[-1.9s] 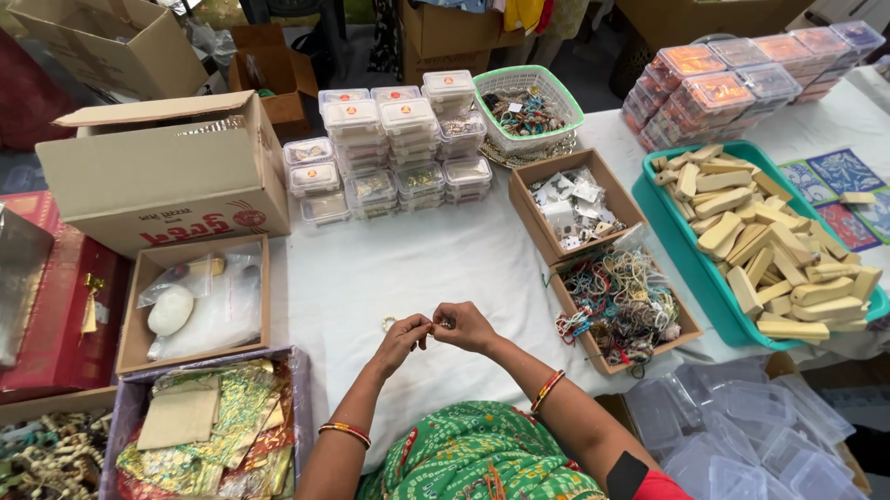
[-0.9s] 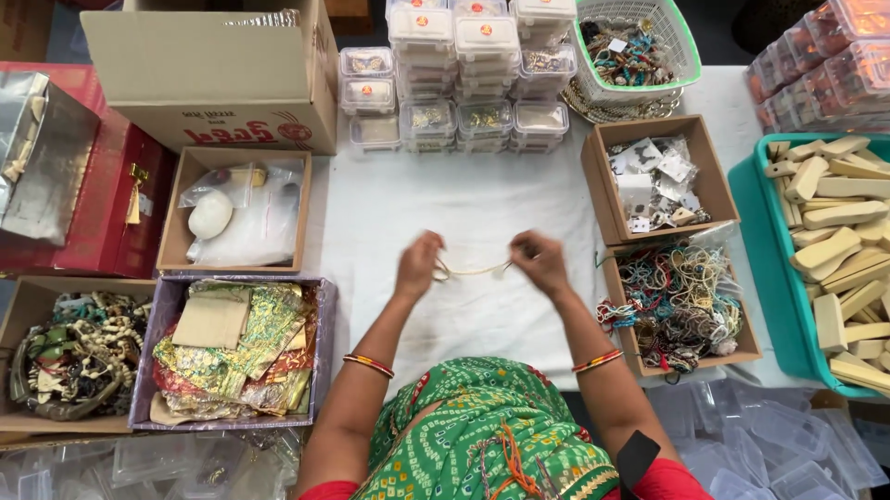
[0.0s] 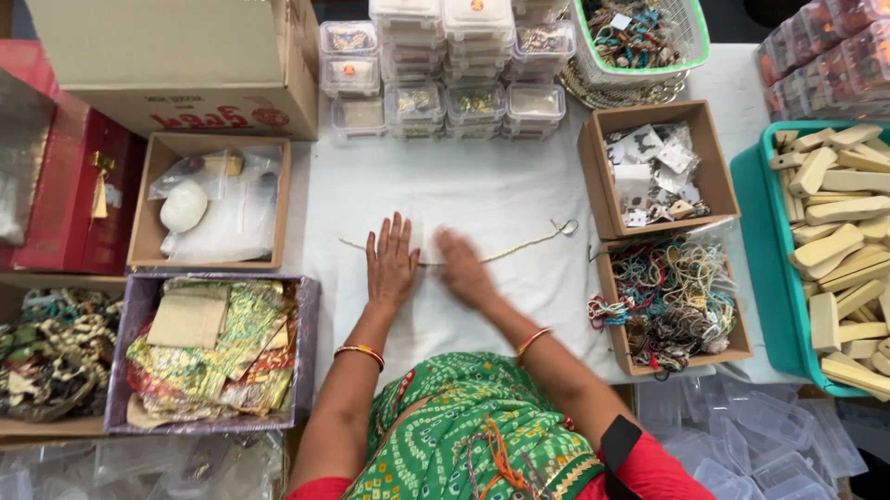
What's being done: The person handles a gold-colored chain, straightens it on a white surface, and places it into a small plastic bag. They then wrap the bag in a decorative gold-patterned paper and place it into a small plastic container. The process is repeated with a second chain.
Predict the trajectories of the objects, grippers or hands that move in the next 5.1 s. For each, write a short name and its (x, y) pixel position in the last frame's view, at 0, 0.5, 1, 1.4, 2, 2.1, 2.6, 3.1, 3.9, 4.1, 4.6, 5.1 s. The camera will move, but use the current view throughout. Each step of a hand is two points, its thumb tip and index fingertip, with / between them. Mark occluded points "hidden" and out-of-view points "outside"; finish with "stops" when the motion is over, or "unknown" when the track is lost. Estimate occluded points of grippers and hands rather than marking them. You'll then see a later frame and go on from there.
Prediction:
gold-colored beaded chain: (466, 261) (465, 241) (465, 236) (463, 232) (460, 228) (453, 224) (455, 224) (461, 223) (460, 227) (457, 225) (461, 227) (468, 229)
left hand: (413, 247)/(400, 217) (380, 250)/(353, 224) (411, 252)/(391, 220) (398, 254)/(377, 219) (392, 250)/(354, 223) (392, 250)/(350, 224) (392, 250)/(351, 223) (394, 250)/(357, 221) (391, 251)/(360, 222) (397, 256)/(367, 221) (390, 253)/(376, 231) (367, 246)/(365, 244)
right hand: (432, 271)/(436, 236) (553, 233)/(552, 227) (422, 266)/(420, 232) (550, 225)/(552, 217) (412, 276)/(416, 236) (433, 270)/(435, 228) (551, 209)/(553, 204) (415, 263)/(417, 223) (554, 213)/(554, 208) (483, 228)/(488, 201) (533, 229)/(541, 204) (573, 214)/(566, 204)

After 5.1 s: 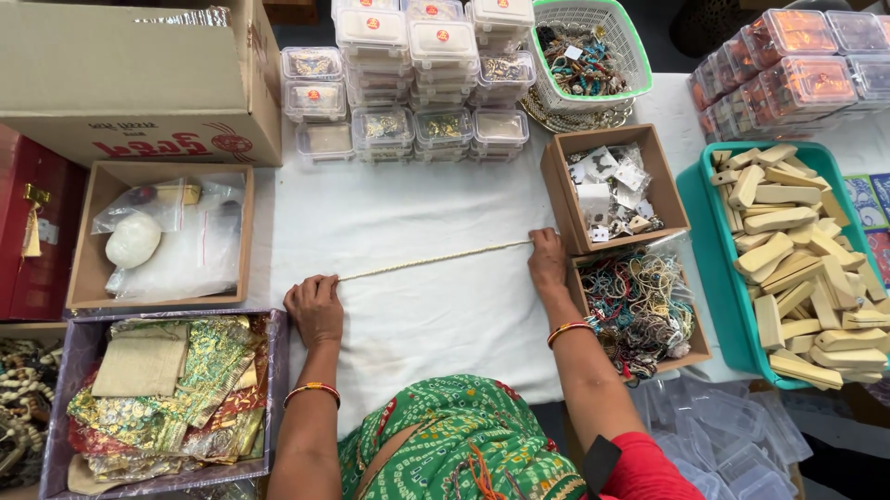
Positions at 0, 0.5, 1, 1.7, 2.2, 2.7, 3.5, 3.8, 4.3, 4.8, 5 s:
gold-colored beaded chain: (437, 260) (433, 262) (431, 262) (469, 277) (465, 301) (427, 294) (417, 290) (434, 292) (411, 270) (435, 289) (434, 276)
left hand: (334, 281)/(332, 279) (340, 282)/(330, 283) (343, 284)/(334, 282) (389, 272)/(397, 278) (389, 271)/(392, 264) (415, 285)/(423, 289) (417, 267)/(419, 263) (426, 287)/(435, 293) (409, 252)/(421, 254) (428, 275)/(442, 285) (429, 264)/(446, 276)
right hand: (538, 242)/(530, 233) (435, 291)/(440, 254) (507, 258)/(517, 234) (407, 297)/(404, 287) (408, 321)/(412, 314) (428, 285)/(424, 279) (416, 314)/(415, 304) (439, 288)/(443, 278) (422, 294)/(419, 294) (449, 266)/(450, 261) (448, 259)/(445, 254)

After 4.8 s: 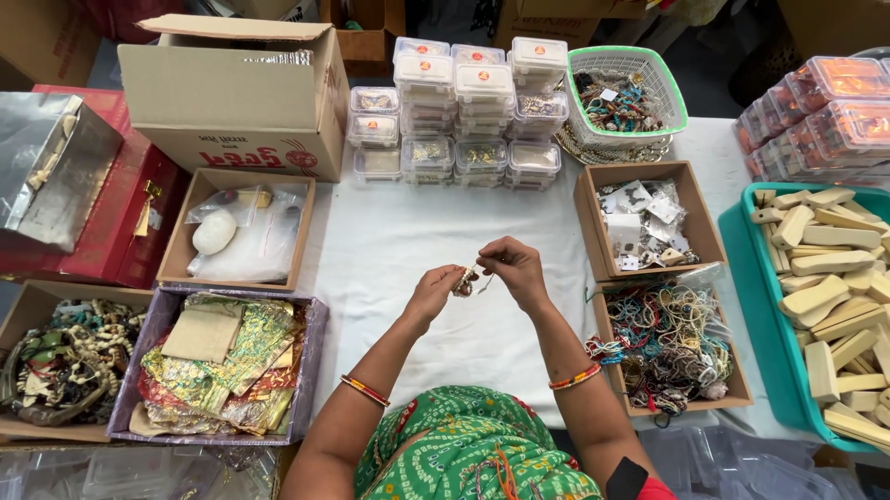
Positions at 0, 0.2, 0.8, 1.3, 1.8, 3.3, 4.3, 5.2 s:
gold-colored beaded chain: (466, 281) (467, 270) (450, 258) (464, 269) (450, 263) (461, 283) (443, 314) (460, 303)
left hand: (461, 267)/(474, 279) (462, 256)/(478, 270) (440, 241)/(459, 248) (459, 259)/(466, 279) (446, 244)/(458, 253) (454, 278)/(456, 286) (437, 298)/(435, 305) (241, 232)/(235, 222)
right hand: (481, 260)/(481, 254) (481, 256)/(479, 252) (472, 278)/(462, 276) (478, 262)/(473, 251) (450, 290)/(449, 288) (459, 290)/(455, 265) (442, 303)/(430, 295) (465, 297)/(457, 291)

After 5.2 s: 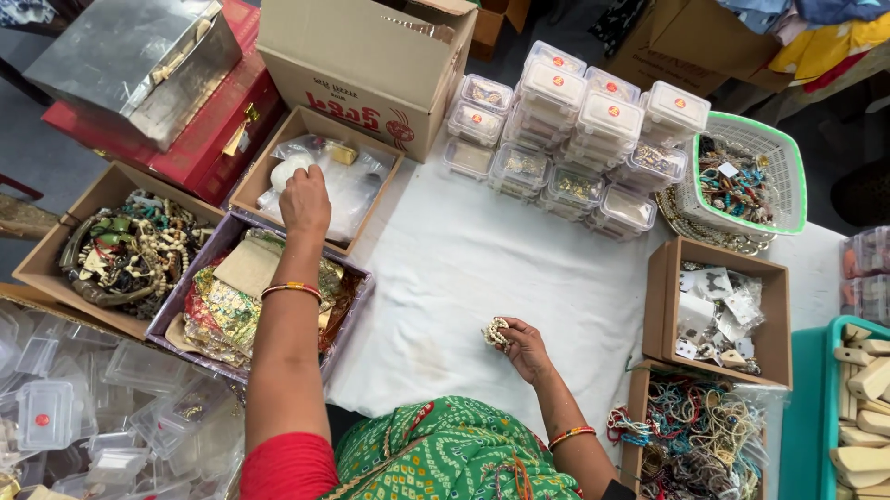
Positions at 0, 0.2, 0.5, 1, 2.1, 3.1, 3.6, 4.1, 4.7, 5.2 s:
gold-colored beaded chain: (495, 332) (495, 331) (498, 339) (505, 352) (502, 354) (513, 325) (495, 306) (515, 298) (500, 305) (500, 305)
small clear plastic bag: hidden hidden (476, 257) (503, 316) (505, 316) (506, 322) (500, 304) (516, 298) (499, 303) (499, 303)
left hand: (314, 190)/(312, 178) (345, 190)/(348, 190) (464, 283)/(469, 285) (492, 331)/(489, 314) (493, 330)/(496, 325) (506, 328)/(518, 314) (506, 307)/(519, 295) (494, 308)/(497, 303) (485, 365)/(493, 315) (476, 330)/(473, 328)
right hand: (502, 328)/(496, 319) (500, 328)/(496, 320) (503, 337)/(498, 329) (507, 352)/(506, 331) (499, 358)/(507, 331) (515, 331)/(517, 321) (520, 331)/(535, 299) (534, 324)/(532, 311) (487, 361)/(505, 326) (495, 347)/(506, 327)

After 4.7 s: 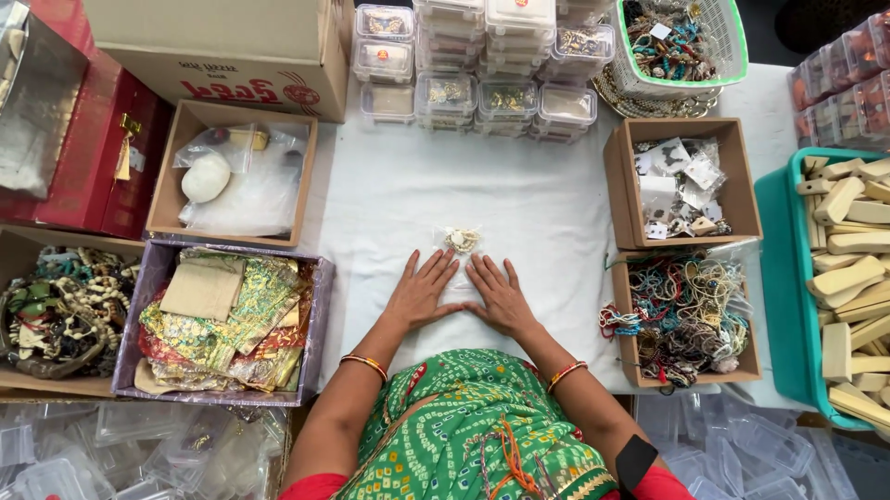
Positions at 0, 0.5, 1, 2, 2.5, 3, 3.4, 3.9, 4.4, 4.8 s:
gold-colored beaded chain: (460, 242) (460, 242) (459, 265) (473, 262) (479, 261) (475, 280) (474, 284) (481, 283) (493, 275) (493, 276)
small clear plastic bag: (459, 240) (459, 240) (459, 264) (473, 259) (480, 258) (478, 275) (476, 274) (483, 280) (497, 269) (496, 271)
beige-gold fabric pouch: (202, 290) (202, 290) (202, 290) (202, 290) (202, 290) (202, 290) (202, 290) (202, 290) (192, 279) (190, 265)
left hand: (463, 304)/(456, 254) (445, 273)/(442, 272) (450, 264)/(444, 254) (466, 260)/(465, 257) (473, 279)/(466, 241) (479, 281)/(476, 268) (465, 262)/(469, 266) (432, 265)/(436, 256) (227, 301)/(211, 285) (202, 279)/(197, 275)
right hand: (465, 299)/(472, 260) (467, 283)/(472, 261) (473, 262)/(476, 259) (482, 263)/(481, 250) (487, 264)/(495, 260) (490, 270)/(490, 254) (489, 270)/(484, 262) (498, 274)/(497, 265) (511, 270)/(516, 262) (513, 272)/(518, 263)

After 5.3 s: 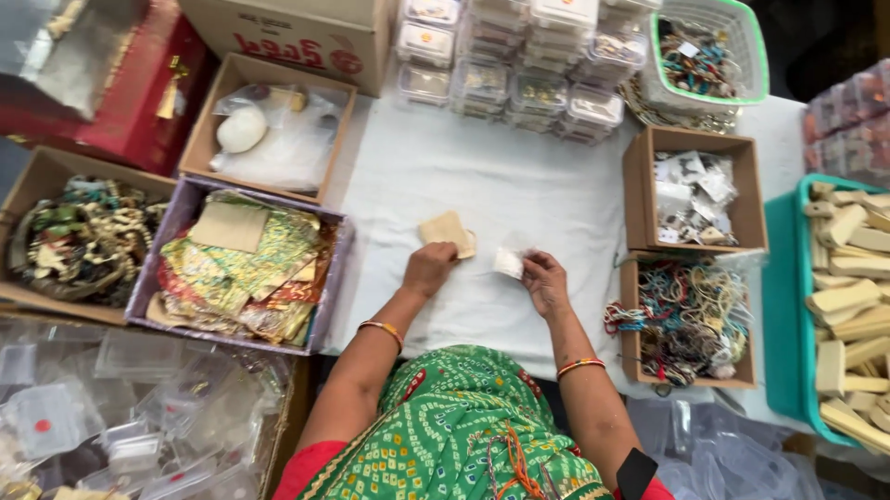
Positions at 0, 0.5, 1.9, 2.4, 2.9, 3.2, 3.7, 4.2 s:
gold-colored beaded chain: (508, 264) (500, 282) (492, 274) (475, 264) (467, 261) (468, 260) (476, 235) (491, 212)
small clear plastic bag: (512, 257) (502, 279) (492, 272) (475, 262) (467, 260) (468, 260) (476, 235) (491, 212)
beige-gold fabric pouch: (446, 233) (457, 224) (449, 224) (448, 223) (447, 222) (449, 222) (478, 196) (485, 176)
left hand: (456, 257)/(453, 256) (459, 258)/(465, 250) (457, 256)/(463, 249) (456, 258)/(463, 243) (456, 257)/(466, 240) (456, 257)/(468, 240) (460, 221)/(454, 202) (471, 213)/(470, 199)
right hand: (529, 260)/(532, 251) (519, 272)/(522, 262) (499, 284)/(498, 271) (483, 265)/(490, 257) (469, 255)/(477, 257) (467, 255)/(470, 246) (486, 227)/(490, 223) (487, 214)/(507, 206)

